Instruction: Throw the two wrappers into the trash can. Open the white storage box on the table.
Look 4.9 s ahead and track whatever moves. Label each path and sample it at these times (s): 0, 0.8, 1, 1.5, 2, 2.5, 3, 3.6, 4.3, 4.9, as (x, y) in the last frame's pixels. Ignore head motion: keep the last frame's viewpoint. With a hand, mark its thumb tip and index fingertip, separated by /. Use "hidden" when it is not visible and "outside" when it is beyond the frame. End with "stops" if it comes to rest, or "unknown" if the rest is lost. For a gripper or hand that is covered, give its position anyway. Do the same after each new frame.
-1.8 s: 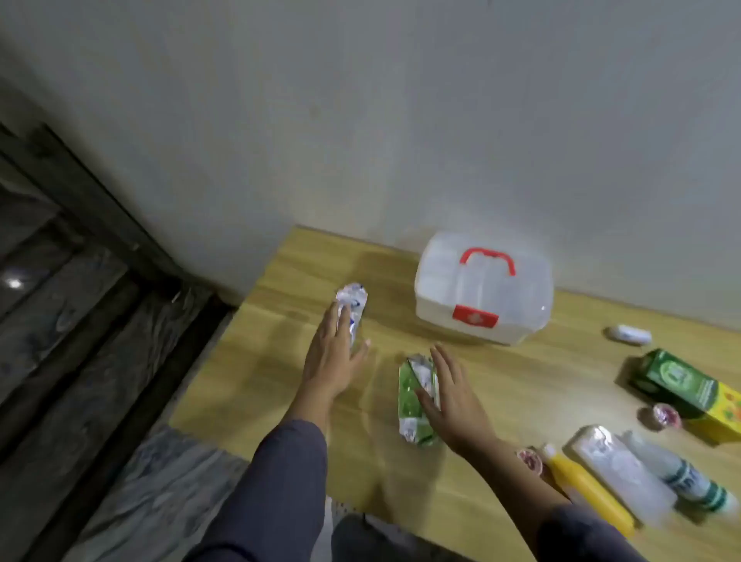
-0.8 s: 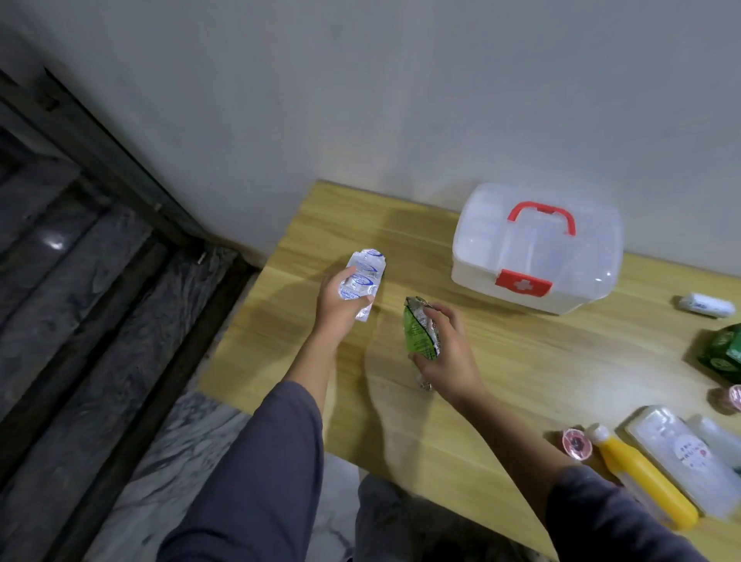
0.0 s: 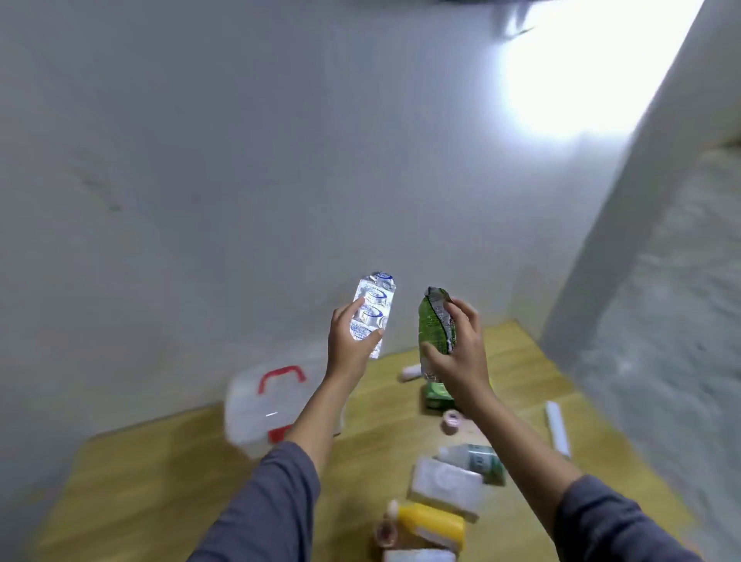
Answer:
white and blue wrapper: (372, 311) outside outside outside outside outside hidden hidden hidden hidden
green foil wrapper: (437, 330) outside outside outside hidden hidden hidden hidden hidden hidden
storage box lid with red handle: (278, 400) (278, 400) (278, 400) (278, 400) (278, 400) (278, 400) (278, 400) (278, 400) (278, 400) (290, 434)
left hand: (378, 333)/(364, 301) outside outside outside outside outside (615, 374)/(586, 335) (289, 393)/(264, 363) (271, 440)/(241, 394) (295, 451)/(254, 405)
right hand: (424, 346)/(439, 306) outside outside outside outside outside (664, 413)/(689, 391) (332, 379)/(341, 343) (293, 434)/(289, 390) (308, 462)/(294, 432)

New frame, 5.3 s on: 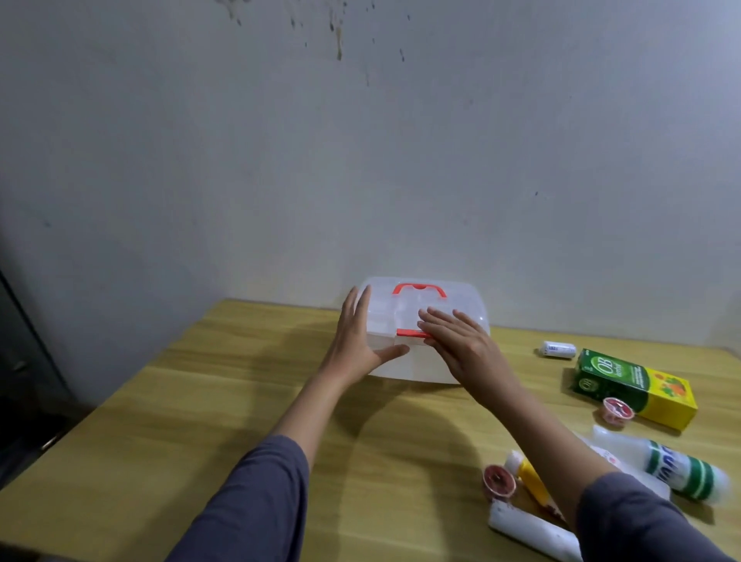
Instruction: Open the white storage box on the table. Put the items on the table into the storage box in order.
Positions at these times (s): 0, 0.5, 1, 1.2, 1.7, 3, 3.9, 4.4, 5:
storage box lid with red handle: (419, 305) (419, 275) (425, 254) (426, 252) (429, 249) (435, 255) stops
green and yellow carton: (634, 388) (634, 388) (634, 388) (634, 388) (634, 388) (622, 378) (466, 314) (464, 325) (454, 329)
left hand: (406, 345)/(365, 285) (415, 339)/(369, 298) (418, 332)/(380, 298) (417, 333)/(378, 297) (421, 331)/(378, 301) (426, 341)/(379, 306) (424, 342)/(376, 306) stops
right hand: (427, 337)/(418, 323) (436, 279)/(429, 267) (442, 221)/(443, 216) (456, 210)/(458, 215) (488, 246)/(480, 237) (598, 389)/(607, 351) (455, 326)/(457, 294) (445, 329)/(443, 293) (438, 341)/(444, 321)

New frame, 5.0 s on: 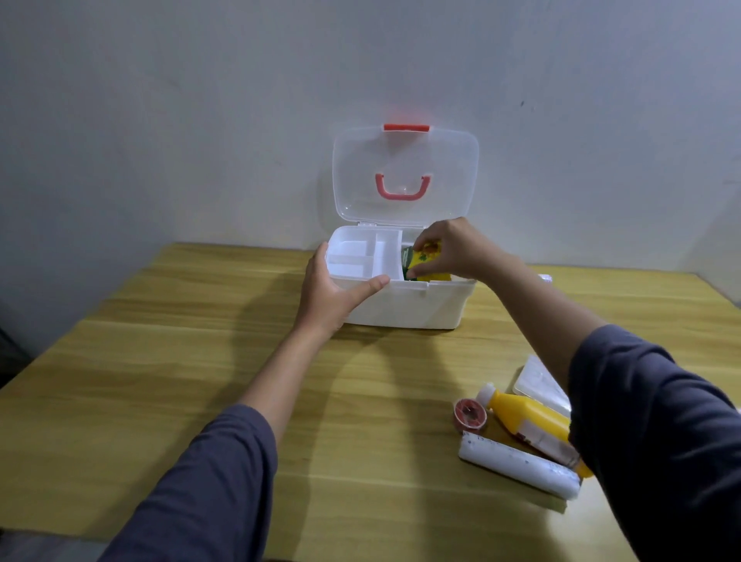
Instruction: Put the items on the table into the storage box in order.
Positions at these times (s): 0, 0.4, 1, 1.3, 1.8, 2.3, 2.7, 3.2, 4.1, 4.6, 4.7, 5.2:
green and yellow carton: (426, 263) (418, 269) (439, 277) stops
clear flat plastic case: (542, 384) (542, 384) (542, 384) (542, 384) (549, 359) (423, 255) (416, 262) (418, 261) (411, 257) stops
white bottle with green label: (662, 402) (662, 402) (662, 402) (662, 402) (662, 402) (662, 402) (662, 402) (648, 391) (632, 379) (612, 301) (585, 274) (431, 246)
left hand: (387, 277)/(335, 240) (386, 279)/(336, 242) (391, 278)/(337, 247) (387, 275)/(331, 248) (382, 275)/(326, 246) (378, 279)/(329, 251) (383, 277)/(339, 237) (392, 279)/(359, 238) (392, 274)/(349, 241) (395, 272)/(345, 240) (393, 272)/(346, 239) (393, 275)/(337, 241)
right hand: (409, 277)/(417, 255) (418, 283)/(413, 262) (488, 290)/(482, 271) (548, 393)/(546, 353) (532, 370)/(538, 341) (429, 276)/(429, 244) (405, 280)/(404, 252) (420, 273)/(411, 250) (593, 367)/(597, 338) (572, 307)/(583, 284) (546, 270)/(558, 249) (409, 262)/(427, 235)

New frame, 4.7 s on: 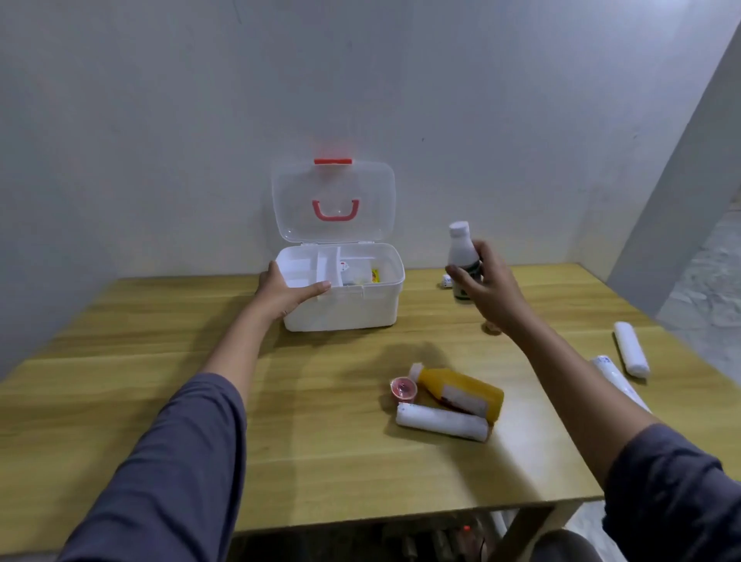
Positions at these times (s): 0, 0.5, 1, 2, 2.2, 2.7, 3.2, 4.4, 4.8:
white bottle with green label: (464, 262) (357, 255) (351, 272) stops
yellow bottle with white cap: (460, 393) (460, 393) (460, 393) (449, 352) (437, 292) (376, 265) (379, 275) (384, 274) (384, 274)
long white bandage roll: (442, 422) (442, 422) (442, 422) (442, 422) (442, 422) (442, 422) (442, 422) (430, 425) (524, 408)
left hand: (333, 281)/(292, 259) (334, 284)/(285, 262) (336, 284)/(284, 263) (328, 281)/(279, 263) (327, 280)/(276, 262) (333, 283)/(281, 265) (328, 284)/(283, 265) (331, 282)/(278, 264) (330, 281)/(274, 264)
right hand: (449, 266)/(458, 250) (346, 272)/(359, 249) (345, 277)/(359, 281) (419, 346)/(423, 342) (420, 273)/(425, 271) (365, 257)/(375, 254) (370, 273)/(377, 265) (403, 400)/(431, 351) (515, 408)/(539, 375)

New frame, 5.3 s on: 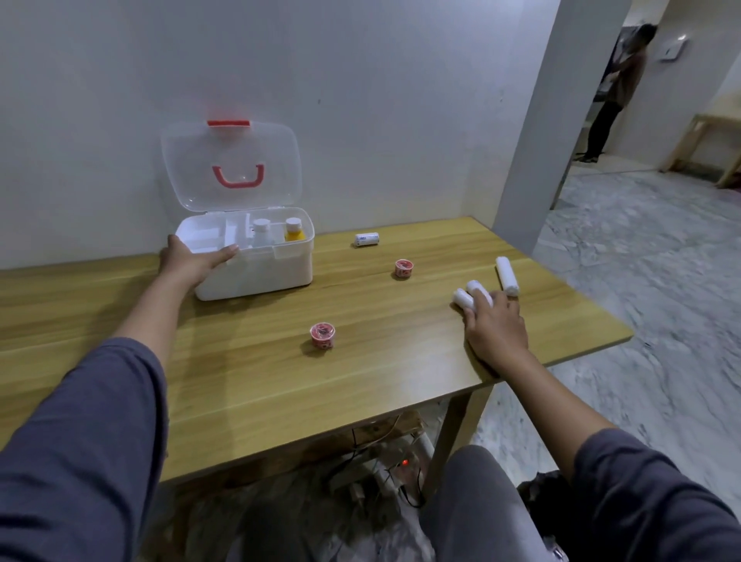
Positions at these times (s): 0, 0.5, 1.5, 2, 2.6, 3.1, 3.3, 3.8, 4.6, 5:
long white bandage roll: (471, 306) (414, 246) (297, 195) (304, 202) (306, 201) (301, 206) (304, 207) (301, 208) (292, 215) (292, 215)
long white bandage roll with blue label: (485, 297) (409, 238) (293, 184) (295, 197) (295, 199) (294, 206) (294, 205) (291, 209) stops
right hand: (469, 308)/(476, 295) (406, 252)/(411, 236) (287, 202)/(294, 192) (292, 223)/(296, 208) (288, 217)/(291, 214) (291, 217)/(289, 206) (289, 214)/(293, 211) (287, 215)/(287, 212) (357, 220)/(352, 211) (491, 269)/(504, 253)

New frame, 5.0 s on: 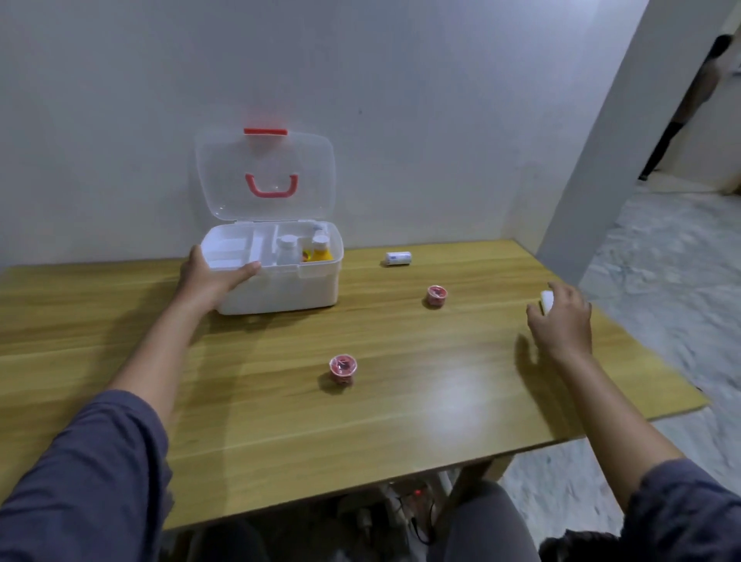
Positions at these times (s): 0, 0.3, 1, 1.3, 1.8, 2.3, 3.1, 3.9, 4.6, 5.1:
medium white bandage roll: (548, 305) (541, 295) (393, 245) (378, 251) (362, 274) (285, 209) (255, 238) (264, 245) stops
small white bandage roll: (398, 258) (398, 258) (389, 258) (370, 259) (357, 281) (271, 210) (227, 264) stops
right hand: (535, 306)/(552, 288) (517, 306)/(540, 292) (390, 256)/(392, 242) (376, 264)/(374, 253) (365, 285)/(363, 284) (270, 212)/(281, 208) (258, 236)/(265, 241) (309, 272)/(303, 265) (403, 328)/(404, 297) (406, 290)/(408, 279)

